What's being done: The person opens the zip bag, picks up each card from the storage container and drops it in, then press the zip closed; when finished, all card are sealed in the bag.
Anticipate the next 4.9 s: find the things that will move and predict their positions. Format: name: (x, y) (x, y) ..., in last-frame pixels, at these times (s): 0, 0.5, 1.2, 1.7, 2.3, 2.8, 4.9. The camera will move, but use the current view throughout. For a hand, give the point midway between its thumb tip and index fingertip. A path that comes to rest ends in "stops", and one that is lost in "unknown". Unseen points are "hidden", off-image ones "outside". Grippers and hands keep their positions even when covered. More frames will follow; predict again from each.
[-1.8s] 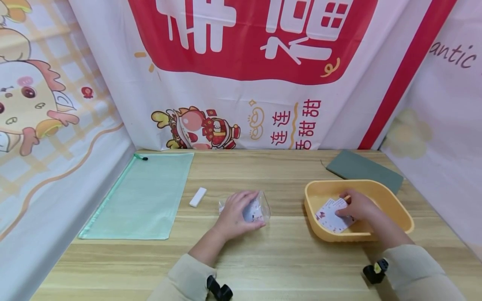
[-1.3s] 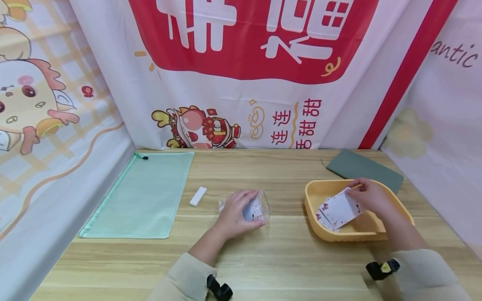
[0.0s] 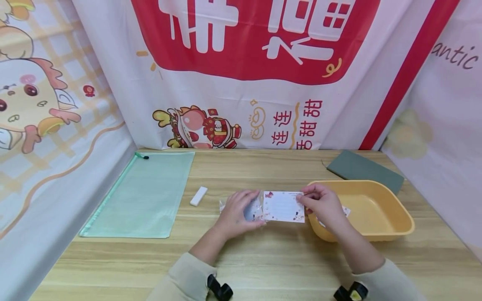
white decorated card: (284, 207) (278, 207) (267, 207) (257, 209) (251, 210) stops
right hand: (295, 193) (286, 192) (278, 193) (268, 201) (258, 205) (270, 198) unknown

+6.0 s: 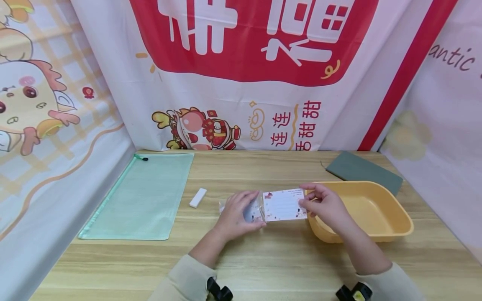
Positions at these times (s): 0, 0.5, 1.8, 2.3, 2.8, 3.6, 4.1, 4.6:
clear plastic zip bag: (249, 210) (248, 210) (248, 209) (247, 205) (249, 209) (264, 216) (265, 218) (266, 220)
white decorated card: (285, 205) (272, 206) (251, 210) (249, 205) (248, 214) (264, 221) (265, 223) (266, 225)
left hand: (259, 206) (259, 207) (258, 206) (253, 198) (246, 189) (245, 194) stops
right hand: (295, 193) (280, 192) (259, 204) (258, 201) (264, 195) (272, 188) (255, 196) (254, 198)

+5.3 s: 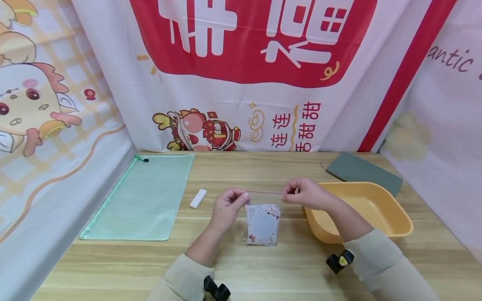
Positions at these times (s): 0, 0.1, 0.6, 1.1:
clear plastic zip bag: (263, 219) (263, 219) (253, 216) (251, 218)
left hand: (244, 195) (243, 195) (234, 192) (235, 196)
right hand: (278, 199) (278, 198) (262, 191) (260, 196)

